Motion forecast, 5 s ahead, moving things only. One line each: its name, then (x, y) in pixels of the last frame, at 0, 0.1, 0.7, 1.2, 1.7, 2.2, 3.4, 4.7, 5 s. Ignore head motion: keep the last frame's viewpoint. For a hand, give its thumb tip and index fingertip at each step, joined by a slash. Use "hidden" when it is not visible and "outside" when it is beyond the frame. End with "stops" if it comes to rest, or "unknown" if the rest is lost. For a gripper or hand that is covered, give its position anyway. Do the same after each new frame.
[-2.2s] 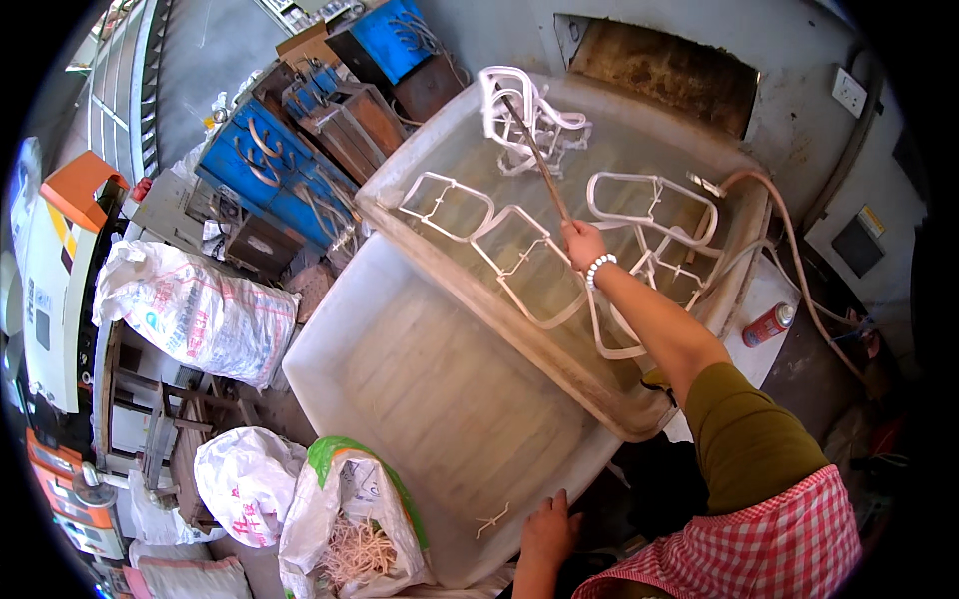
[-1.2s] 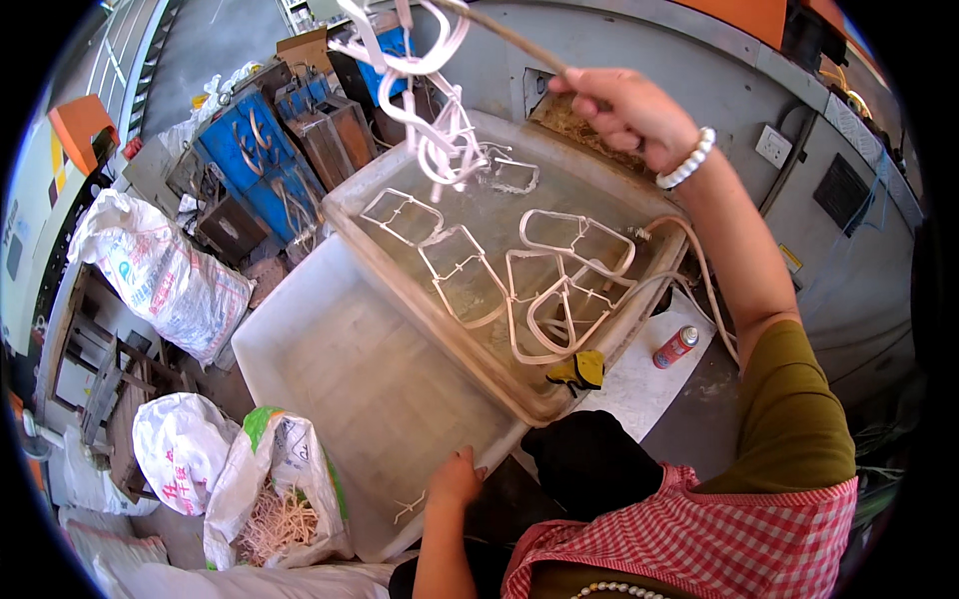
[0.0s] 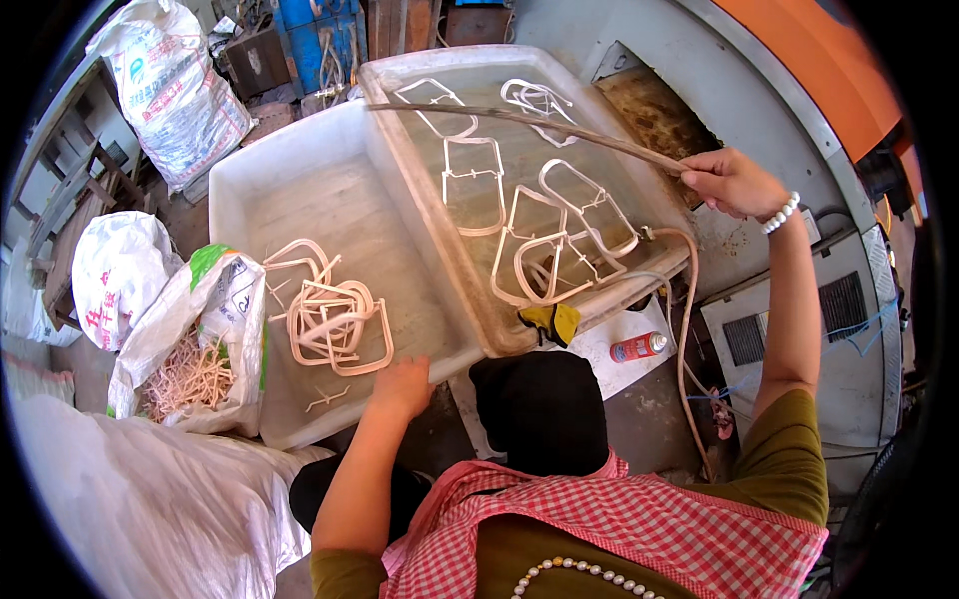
wooden stick: (536, 124) (558, 143) (483, 182) (532, 136) (551, 44) (458, 262) (311, 305) stops
pink U-shaped plastic handle set: (457, 150) (457, 150) (457, 150) (485, 111) (444, 21) (292, 208) (340, 310) (408, 309) (387, 297)
thin pink plastic sprue: hidden hidden hidden hidden hidden hidden hidden (367, 311) (323, 284)
left hand: (431, 389)/(420, 369) (432, 390)/(421, 369) (427, 391)/(417, 371) (434, 385)/(422, 366) (434, 382)/(423, 366) (438, 388)/(428, 370) (426, 389)/(423, 380) (335, 316)/(299, 279) (281, 304)/(281, 312)
right hand: (685, 180)/(680, 191) (674, 189)/(675, 201) (517, 242)/(518, 254) (559, 213)/(555, 221) (653, 174)/(638, 168) (684, 248)/(668, 231) (393, 318)/(382, 314) (418, 196)/(409, 192) (431, 216)/(426, 197)

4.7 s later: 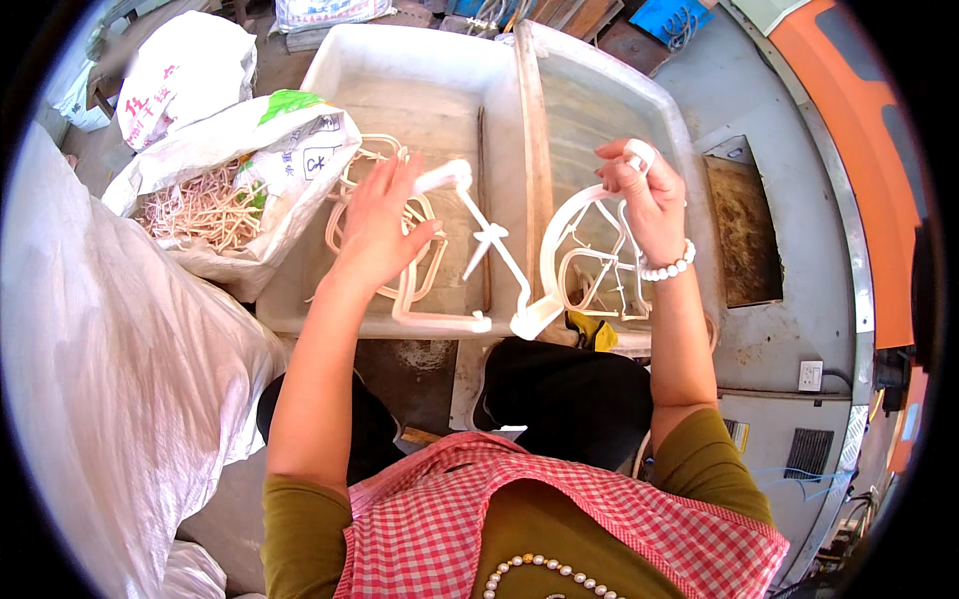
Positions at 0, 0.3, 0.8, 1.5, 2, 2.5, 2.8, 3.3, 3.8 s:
pink U-shaped plastic handle set: (502, 255) (476, 233) (445, 236) (506, 219) (462, 200) (483, 269) (429, 226) (449, 212) (473, 243)
thin pink plastic sprue: (490, 235) (442, 185) (459, 180) (508, 150) (424, 140) (557, 128) hidden hidden hidden
left hand: (430, 222)/(415, 166) (381, 180)/(369, 188) (385, 169)/(386, 191) (462, 216)/(454, 238) (369, 176)/(380, 200) (446, 213)/(446, 240) (439, 197)/(440, 217) (453, 202)/(467, 210) (477, 224)/(497, 227)
right hand: (609, 165)/(597, 156) (585, 186)/(585, 168) (533, 229)/(517, 205) (530, 185)/(544, 194) (552, 186)/(549, 214) (573, 190)/(580, 203) (583, 184)/(579, 203) (467, 231)/(465, 244) (483, 207)/(479, 179)

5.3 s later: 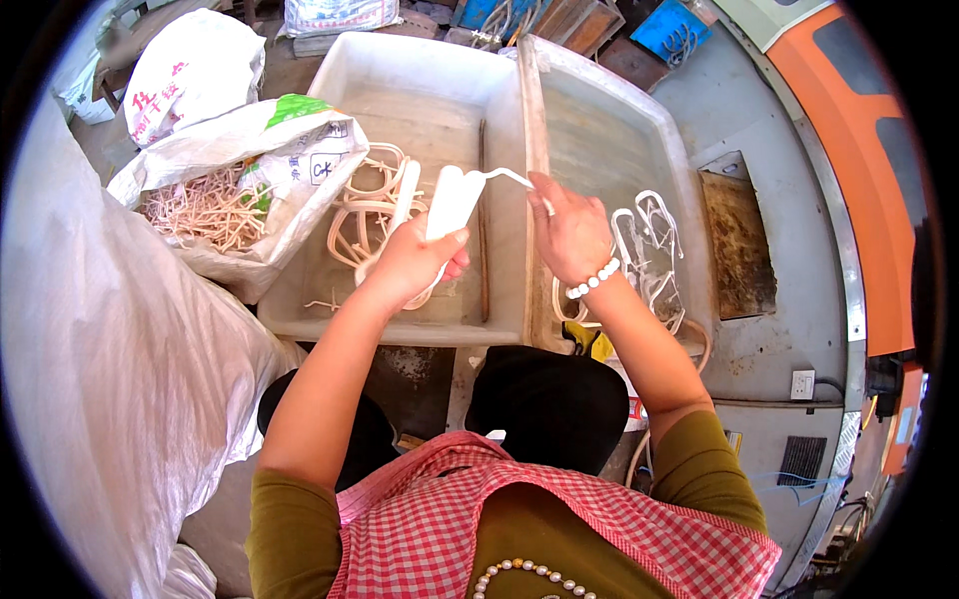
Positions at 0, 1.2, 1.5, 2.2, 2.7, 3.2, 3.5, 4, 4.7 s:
pink U-shaped plastic handle set: (439, 213) (416, 217) (430, 216) (401, 220) (379, 214) (336, 201) (342, 198) (345, 204) (383, 202)
pink U-shaped plastic handle set: hidden hidden hidden hidden hidden (408, 254) (407, 261) (454, 230) (504, 252)
thin pink plastic sprue: (512, 178) (528, 231) (509, 222) (564, 193) hidden hidden hidden hidden hidden
thin pink plastic sprue: hidden hidden hidden hidden hidden hidden hidden (439, 201) (467, 195)
left hand: (467, 234)/(465, 234) (471, 271)/(465, 259) (458, 237)/(455, 237) (456, 250)/(447, 240) (397, 202)/(401, 212) (340, 174)/(345, 183) (348, 174)/(350, 181) (352, 174)/(352, 178) (403, 213)/(400, 214)
right hand: (535, 200)/(538, 177) (519, 233)/(518, 233) (504, 237)/(513, 218) (585, 183)/(549, 177) (387, 65)/(391, 49) (383, 301)/(400, 273) (363, 296)/(377, 278) (458, 201)/(449, 209) (554, 204)/(528, 216)

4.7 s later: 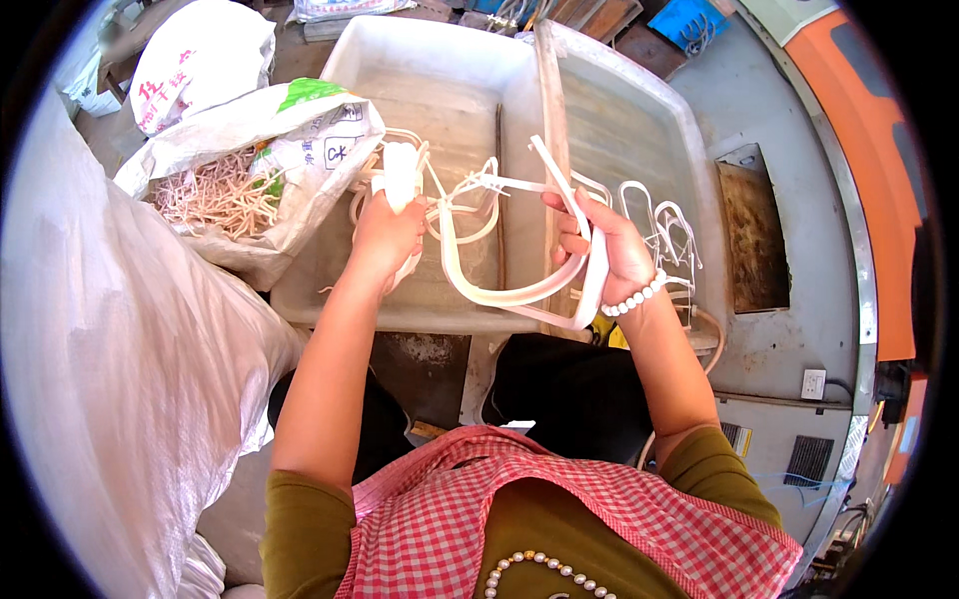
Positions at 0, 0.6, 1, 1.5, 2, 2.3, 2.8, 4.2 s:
pink U-shaped plastic handle set: (400, 187) (403, 226) (397, 224) (395, 220) (436, 241) (429, 251) (439, 303) (438, 248)
pink U-shaped plastic handle set: (524, 240) (531, 232) (521, 220) (515, 220) (495, 232) (468, 257) (479, 303) hidden
thin pink plastic sprue: (489, 181) (499, 170) (490, 146) (473, 222) (468, 231) (465, 237) (460, 247) (447, 184)
left hand: (421, 198)/(417, 200) (438, 204)/(443, 213) (426, 198)/(433, 211) (396, 172)/(414, 176) (438, 197)/(465, 210) (432, 220)/(442, 224) (438, 357)/(432, 318) (357, 251)/(374, 222)
right hand: (578, 193)/(551, 204) (598, 196)/(559, 196) (605, 202)/(556, 191) (553, 224)/(545, 230) (461, 286)/(470, 248) (437, 336)/(450, 261) (490, 258)/(489, 226) (466, 293)/(458, 287)

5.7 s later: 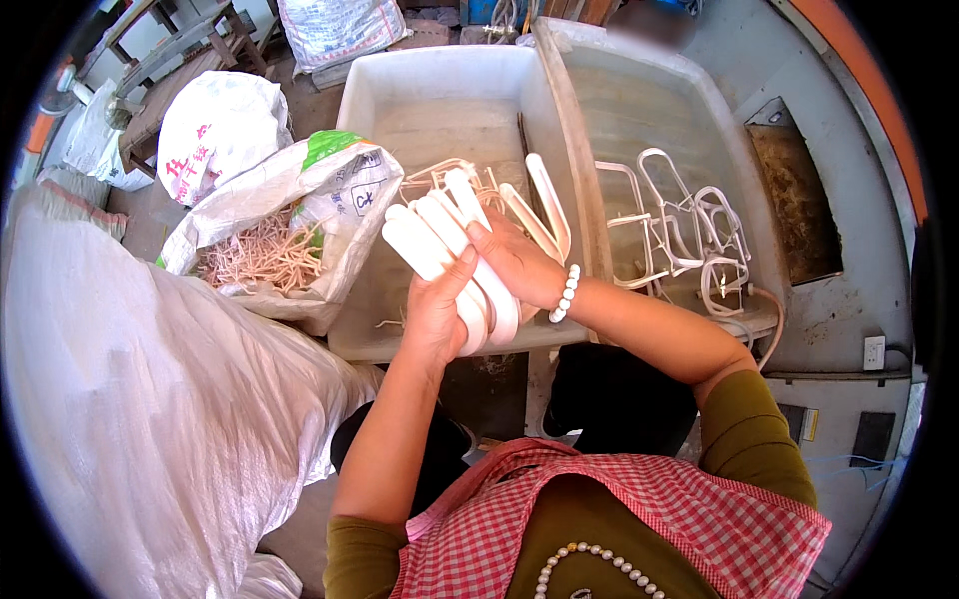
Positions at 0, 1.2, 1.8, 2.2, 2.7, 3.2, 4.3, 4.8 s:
pink U-shaped plastic handle set: (462, 255) (475, 269) (483, 261) (467, 262) (471, 253) (451, 250) (400, 256) (439, 246)
thin pink plastic sprue: hidden hidden hidden (573, 295) (601, 190) (654, 160) hidden hidden
left hand: (473, 251)/(466, 228) (514, 302)/(497, 248) (519, 310)/(501, 249) (505, 330)/(511, 302) (528, 320)/(512, 285) (512, 311)/(495, 274) (420, 236)/(398, 214) (451, 226)/(441, 210)
right hand: (472, 223)/(456, 223) (572, 159)/(567, 123) (569, 212)/(563, 203) (595, 287)/(609, 305) (581, 235)/(574, 208) (577, 213)/(575, 202) (487, 176)/(485, 170) (461, 241)/(439, 228)

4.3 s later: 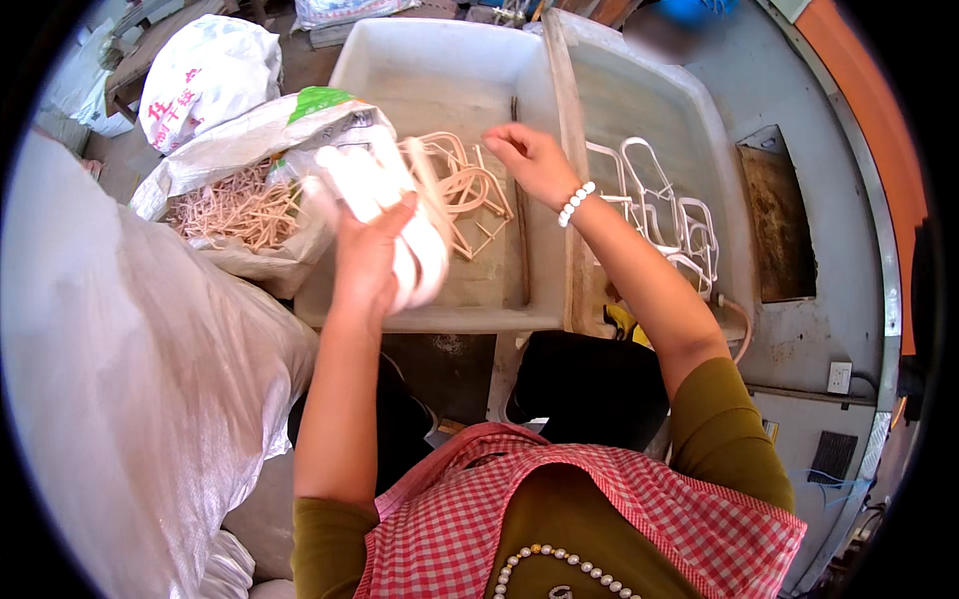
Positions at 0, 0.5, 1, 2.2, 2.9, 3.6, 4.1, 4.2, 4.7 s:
pink U-shaped plastic handle set: (390, 217) (432, 212) (486, 241) (530, 322) (477, 244) (496, 299) hidden hidden hidden
large white woven sack: (150, 374) (150, 374) (150, 374) (150, 374) (150, 374) (150, 374) (150, 374) (111, 352) (133, 355)
left hand: (415, 197)/(393, 173) (449, 192)/(438, 175) (494, 219)/(497, 215) (530, 426)/(567, 368) (485, 337)/(493, 307) (486, 439)/(508, 409) unknown
right hand: (490, 148)/(487, 142) (458, 209)/(432, 194) (497, 267)/(477, 246) (523, 319)/(491, 280) (635, 321)/(620, 294) (619, 260)/(606, 239) unknown

